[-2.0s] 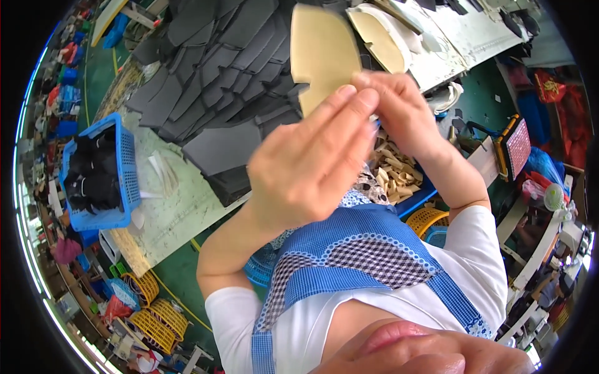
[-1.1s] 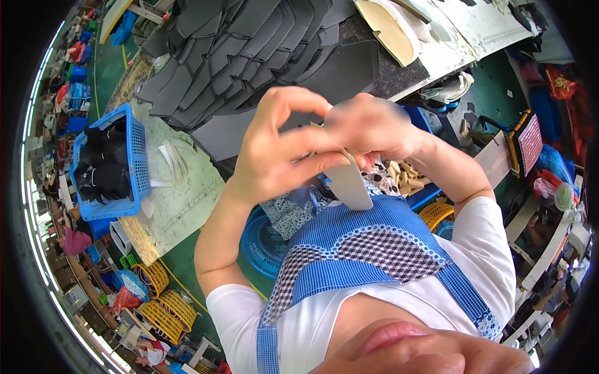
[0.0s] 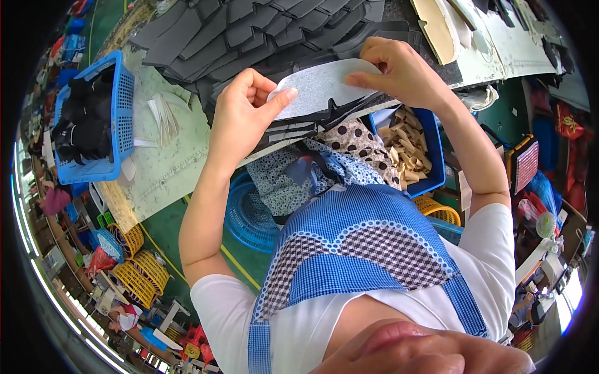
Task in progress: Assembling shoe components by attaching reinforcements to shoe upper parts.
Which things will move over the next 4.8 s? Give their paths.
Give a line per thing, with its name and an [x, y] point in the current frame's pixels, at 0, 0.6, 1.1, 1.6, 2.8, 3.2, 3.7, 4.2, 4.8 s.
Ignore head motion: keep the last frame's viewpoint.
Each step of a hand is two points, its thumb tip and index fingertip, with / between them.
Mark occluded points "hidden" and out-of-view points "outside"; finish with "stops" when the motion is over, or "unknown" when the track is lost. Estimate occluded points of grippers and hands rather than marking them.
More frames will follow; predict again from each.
white notched reinforcement piece: [324, 88] [331, 90] [357, 142] [220, 206] hidden hidden hidden hidden hidden
stack of reinforced black shoe uppers: [314, 98] [322, 95] [347, 123] [228, 210] [262, 224] stops
black shoe upper piece: hidden hidden hidden hidden [393, 56] [379, 56] [402, 107] [301, 73] [308, 88]
left hand: [297, 94]/[274, 93] [326, 102]/[293, 61] [349, 150]/[328, 114] [229, 223]/[216, 210] [266, 140]/[257, 128] [320, 55]/[324, 20] [244, 70]/[204, 42] [322, 112]/[317, 85] [330, 121]/[331, 91]
right hand: [351, 82]/[369, 73] [381, 87]/[411, 95] [364, 143]/[338, 140] [288, 195]/[270, 157] [389, 86]/[389, 80] [382, 73]/[381, 59] [397, 101]/[410, 36] [359, 35]/[352, 20] [455, 32]/[462, 41]

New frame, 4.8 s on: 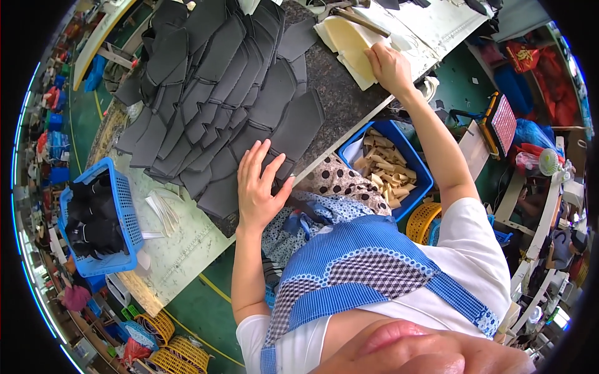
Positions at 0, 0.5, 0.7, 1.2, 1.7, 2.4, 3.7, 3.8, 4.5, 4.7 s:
white notched reinforcement piece: [352, 49] [280, 143] [291, 174] [318, 228] [298, 221] [270, 167] [295, 157] [295, 157] hidden hidden
black shoe upper piece: hidden hidden hidden hidden hidden hidden [254, 142] [266, 151] [269, 146] [269, 146]
left hand: [291, 178]/[282, 155] [289, 144]/[277, 138] [283, 161]/[279, 157] [304, 200]/[301, 192] [281, 225]/[266, 234] [243, 186]/[225, 191] [245, 159]/[240, 157] [264, 166]/[259, 167] [327, 151]/[322, 143] [377, 106]/[364, 80]
right hand: [367, 53]/[377, 57] [328, 101]/[322, 113] [296, 154]/[290, 151] [314, 186]/[322, 198] [366, 163]/[363, 161] [298, 142]/[322, 126] [361, 62]/[373, 51] [358, 62]/[370, 52] [367, 42]/[380, 69] [367, 41]/[364, 58]

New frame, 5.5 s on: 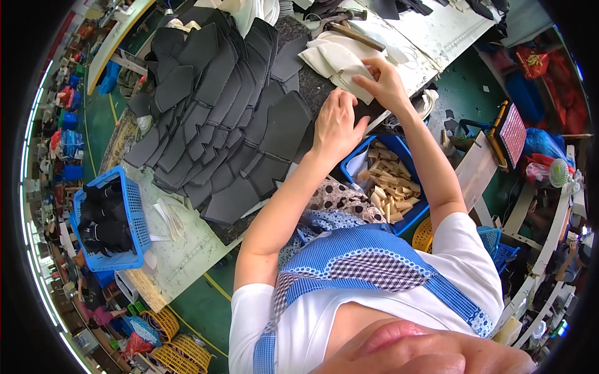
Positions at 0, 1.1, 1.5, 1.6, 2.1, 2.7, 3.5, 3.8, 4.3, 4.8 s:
stack of cream reinforcement pieces: [342, 65] [357, 118] [351, 107] [333, 97] [339, 86] stops
white notched reinforcement piece: hidden hidden hidden hidden [358, 61] [292, 175] [294, 187] [307, 234] [271, 174] [275, 173]
tan backing paper: hidden hidden hidden hidden hidden hidden [303, 181] [386, 163] hidden hidden
left hand: [365, 118]/[352, 102] [363, 116]/[363, 104] [350, 91]/[351, 82] [346, 87]/[343, 78] [314, 192]/[296, 158] [290, 166]/[288, 163] [298, 201]/[296, 200] [292, 254]/[277, 259] [250, 193]/[245, 195] [259, 196]/[238, 189]
right hand: [355, 77]/[364, 64] [386, 103]/[370, 113] [384, 116]/[366, 109] [375, 109]/[360, 99] [379, 72]/[379, 65] [303, 160]/[299, 162] [318, 172]/[313, 179] [400, 149]/[398, 156] [286, 159]/[298, 145] [294, 143]/[309, 124]

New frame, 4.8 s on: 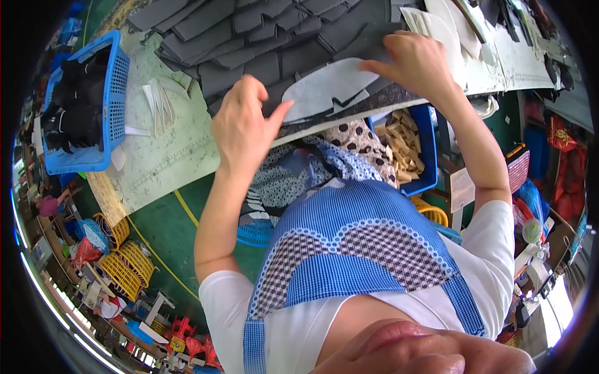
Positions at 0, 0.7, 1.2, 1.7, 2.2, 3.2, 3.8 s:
black shoe upper piece: hidden outside [319, 82] [325, 83] stops
white notched reinforcement piece: hidden hidden [435, 36] [361, 96] [359, 128] [327, 177] [328, 88]
left hand: [295, 108]/[273, 90] [245, 4]/outside [321, 130]/[329, 101] [368, 94]/[357, 55] [367, 111]/[358, 68] [309, 188]/[287, 186] [303, 97]/[283, 90]
right hand: [366, 68]/[388, 59] [431, 89]/[431, 75] [442, 44]/[450, 51] [409, 101]/[408, 90] [380, 113]/[375, 109] [438, 140]/[440, 141] [349, 86]/[370, 76]

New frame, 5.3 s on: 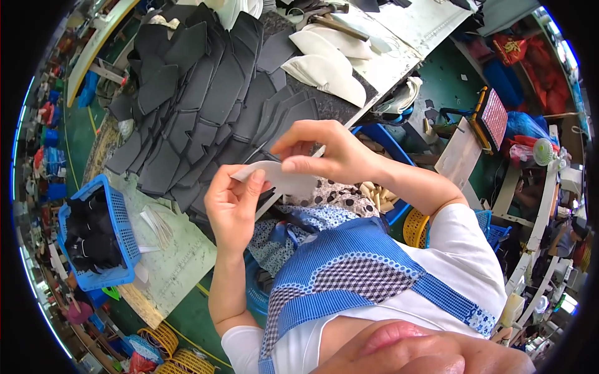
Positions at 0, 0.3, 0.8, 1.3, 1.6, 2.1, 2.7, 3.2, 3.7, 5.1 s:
white notched reinforcement piece: [276, 177] [286, 209] [303, 202] [284, 220] [265, 178] [272, 169] [290, 162] hidden hidden hidden
white notched reinforcement piece: hidden hidden hidden hidden hidden hidden [333, 75] [270, 174] [295, 220] [267, 170]
left hand: [259, 172]/[254, 170] [273, 196]/[263, 185] [294, 221]/[294, 224] [270, 223]/[251, 231] [247, 190]/[239, 195] [263, 181]/[249, 154] [260, 183]/[263, 160] [264, 174]/[252, 154] [293, 209]/[280, 165] [258, 190]/[234, 185]
right hand: [288, 175]/[285, 163] [290, 193]/[288, 195] [323, 154]/[322, 163] [325, 191]/[319, 176] [289, 162]/[300, 149] [294, 155]/[318, 132] [340, 76]/[348, 67] [305, 160]/[303, 151] [304, 207]/[311, 208] [277, 157]/[293, 135]

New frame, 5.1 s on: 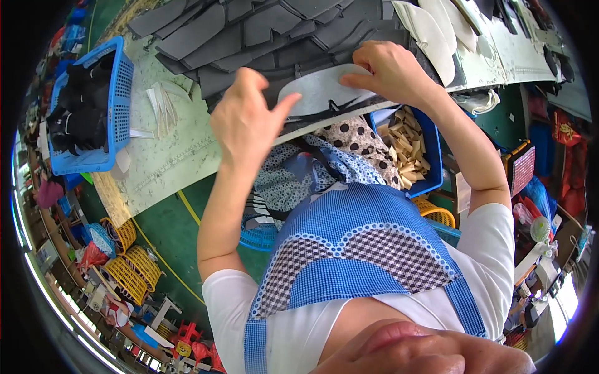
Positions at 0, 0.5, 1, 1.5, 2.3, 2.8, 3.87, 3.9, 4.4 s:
white notched reinforcement piece: [326, 90] [340, 94] [340, 94] hidden hidden hidden hidden hidden hidden
black shoe upper piece: hidden [262, 21] [316, 86] [310, 83] [310, 83] [310, 83] [310, 83] [310, 83] hidden
white notched reinforcement piece: hidden hidden [438, 35] [367, 110] [376, 188] [327, 182] [328, 86] [326, 88] [361, 82]
black shoe upper piece: hidden hidden hidden hidden hidden hidden [262, 26] [262, 26] [298, 58]
left hand: [306, 106]/[283, 89] [244, 8]/outside [323, 120]/[332, 99] [366, 112]/[361, 102] [380, 146]/[395, 134] [313, 189]/[284, 185] [308, 96]/[310, 52] [295, 71]/[296, 32] [314, 87]/[325, 65]
right hand: [344, 82]/[368, 69] [408, 54]/[417, 63] [439, 45]/[446, 46] [392, 109]/[388, 96] [393, 128]/[401, 139] [430, 131]/[428, 130] [355, 79]/[388, 69] [356, 78]/[388, 69] [427, 48]/[442, 47]

